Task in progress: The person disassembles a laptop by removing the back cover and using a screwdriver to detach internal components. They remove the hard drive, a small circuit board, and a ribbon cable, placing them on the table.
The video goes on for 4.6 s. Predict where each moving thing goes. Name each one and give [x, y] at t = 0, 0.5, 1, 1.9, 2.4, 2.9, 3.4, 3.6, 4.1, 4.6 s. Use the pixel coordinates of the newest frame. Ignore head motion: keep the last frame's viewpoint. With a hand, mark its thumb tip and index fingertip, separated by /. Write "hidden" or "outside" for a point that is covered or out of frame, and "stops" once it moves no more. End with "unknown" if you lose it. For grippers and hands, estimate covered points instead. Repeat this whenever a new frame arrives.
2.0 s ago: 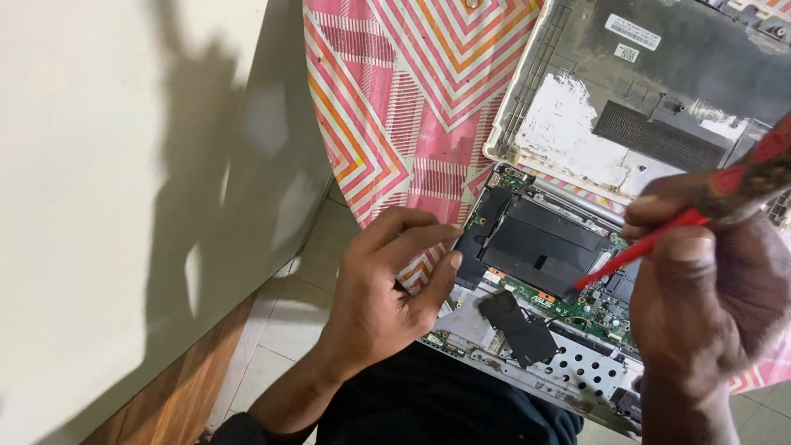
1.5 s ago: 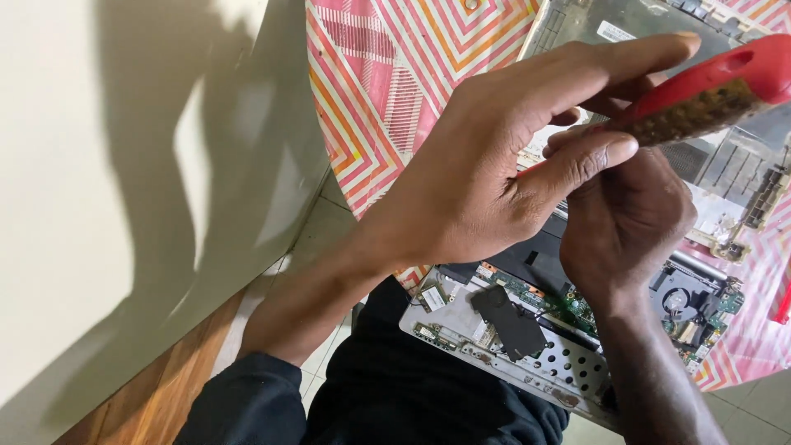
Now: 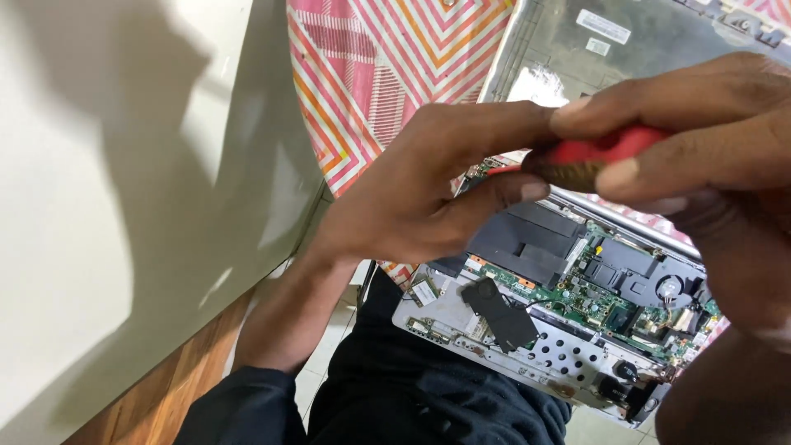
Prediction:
red screwdriver: [562, 161] [550, 158] [566, 151] outside outside outside outside outside outside [682, 428]
left hand: [549, 181]/[586, 132] [534, 177]/[559, 131] [518, 181]/[531, 163] [503, 178]/[499, 168] [715, 218]/[705, 208] outside [618, 223]/[631, 185] [504, 311]/[559, 217] [485, 282]/[565, 206] [485, 277]/[554, 216]

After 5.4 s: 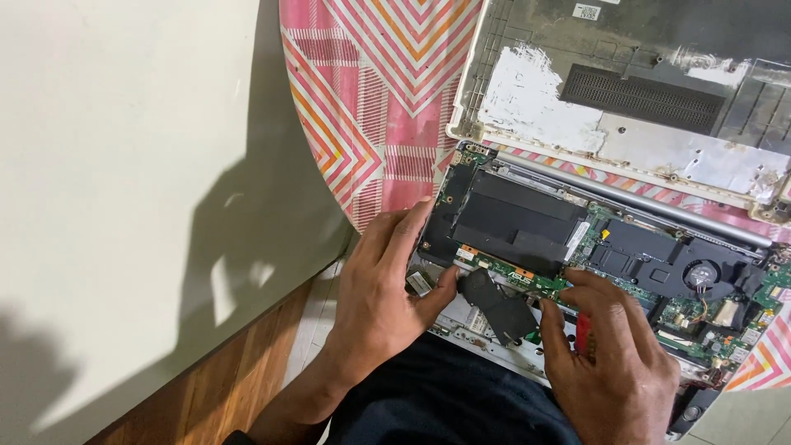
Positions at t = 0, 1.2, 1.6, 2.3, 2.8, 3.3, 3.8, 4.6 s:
red screwdriver: [583, 336] [576, 391] [634, 379] [628, 372] [632, 376] [640, 389] [610, 374] [665, 367]
L-shaped circuit board: [442, 237] [451, 258] [396, 222] [329, 110] [367, 78] [355, 44] stops
left hand: [456, 270]/[426, 200] [435, 263]/[439, 238] [404, 238]/[402, 215] [335, 124]/[338, 131] [359, 102]/[361, 68] [343, 62]/[362, 22] [503, 274]/[556, 201] [505, 261]/[552, 199]
right hand: [542, 304]/[559, 295] [493, 339]/[533, 355] [574, 336]/[608, 339] [574, 340]/[585, 330] [579, 338]/[592, 340] [587, 350]/[605, 349] [562, 340]/[574, 328] [589, 349]/[643, 297]

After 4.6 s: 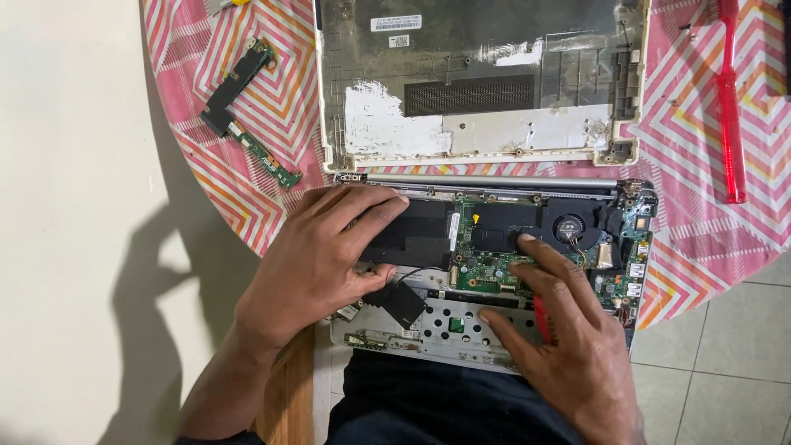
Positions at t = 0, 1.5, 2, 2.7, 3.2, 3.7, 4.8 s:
red screwdriver: [544, 321] [562, 303] [562, 310] stops
laptop hard drive: [405, 235] [323, 221] [337, 266] [373, 293] [381, 296] [378, 302] [334, 318]
left hand: [393, 267]/[404, 204] [320, 269]/[328, 175] [288, 288]/[363, 232] [341, 292]/[396, 277] [346, 290]/[410, 275] [356, 296]/[396, 260] [304, 276]/[400, 299]
right hand: [485, 324]/[509, 264] [509, 306]/[535, 239] [509, 312]/[536, 244] [505, 308]/[533, 252] stops

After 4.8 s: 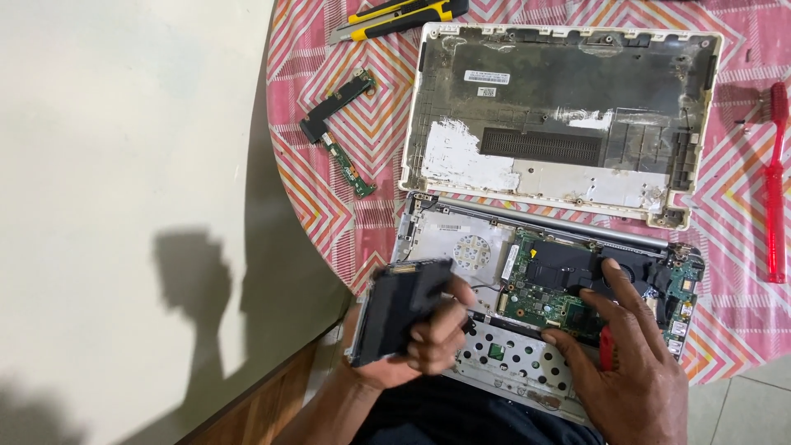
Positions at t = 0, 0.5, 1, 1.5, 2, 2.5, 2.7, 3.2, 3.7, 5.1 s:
L-shaped circuit board: [321, 127] [321, 127] [321, 127] [321, 127] [321, 127] [338, 119] [337, 124] [331, 132] [333, 133] [338, 118]
laptop hard drive: [398, 311] [267, 89] [323, 91] [305, 55] [318, 66] [318, 55] [322, 62] [326, 65] [327, 67] [310, 87]
left hand: [384, 267]/[470, 301] [257, 89]/[260, 84] [327, 89]/[328, 64] [322, 75]/[317, 60] [345, 105]/[331, 89] [350, 93]/[329, 84] [350, 102]/[332, 90] [341, 107]/[327, 92] [347, 110]/[341, 89] [340, 130]/[346, 108]
right hand: [548, 338]/[582, 289] [547, 339]/[583, 292] [547, 340]/[580, 292] [547, 340]/[580, 293] [548, 340]/[581, 296] [551, 341]/[582, 293] [549, 345]/[582, 291] [552, 342]/[583, 294] [552, 344]/[584, 294] [526, 157]/[527, 133]

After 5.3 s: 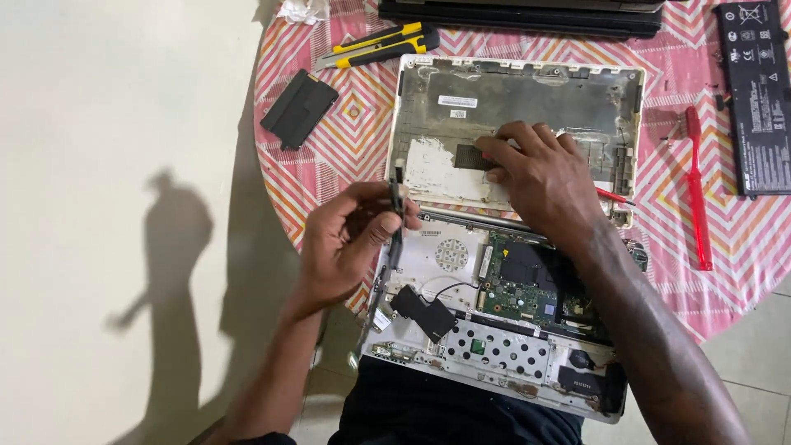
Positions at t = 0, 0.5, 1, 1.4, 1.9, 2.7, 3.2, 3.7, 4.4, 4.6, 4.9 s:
red screwdriver: [599, 193] [552, 177] stops
L-shaped circuit board: [393, 241] [467, 286] [458, 304] [453, 297] [502, 339] [568, 383] [596, 410] [583, 414] [603, 422] [602, 425] [609, 429]
red toothbrush: [697, 188] [697, 188] [697, 188] [697, 188] [697, 188] [737, 335] outside outside outside outside outside
left hand: [400, 223]/[407, 201] [480, 270]/[481, 240] [477, 273]/[487, 255] [468, 285]/[492, 253] [525, 342]/[546, 322] [600, 397]/[606, 355] [642, 434]/[662, 409] [637, 440]/[647, 406] outside/[663, 415] outside/[666, 423] outside/[670, 422]
right hand: [487, 172]/[482, 148] [483, 262]/[495, 255] [508, 271]/[509, 270] [509, 282]/[504, 282] [578, 332]/[569, 306] [748, 370]/[764, 335] outside outside outside outside outside

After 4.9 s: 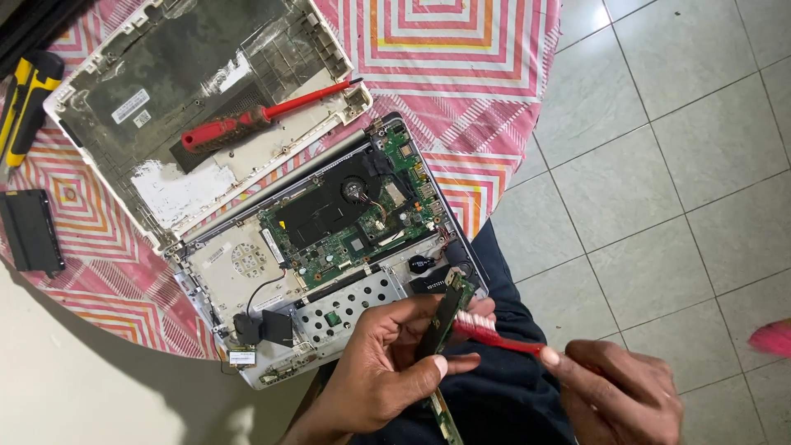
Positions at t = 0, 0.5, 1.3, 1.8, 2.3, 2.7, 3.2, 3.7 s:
L-shaped circuit board: [439, 336] [441, 335] [427, 337] [392, 380] [387, 347] [348, 334] [310, 334] [291, 339]
red toothbrush: [531, 349] [539, 342] [587, 307] [427, 257] [451, 234] [419, 252] [350, 293] [336, 303]
left hand: [451, 359]/[475, 298] [457, 358]/[481, 298] [442, 354]/[474, 300] [414, 350]/[465, 350] [351, 299]/[450, 308] [387, 330]/[399, 318] [358, 333]/[352, 325] [342, 335]/[327, 330]
right hand: [563, 357]/[547, 347] [593, 344]/[560, 340] [618, 324]/[606, 312] [448, 337]/[435, 270] [438, 309]/[448, 260] [432, 309]/[426, 269] [376, 333]/[377, 291] [374, 325]/[369, 300]

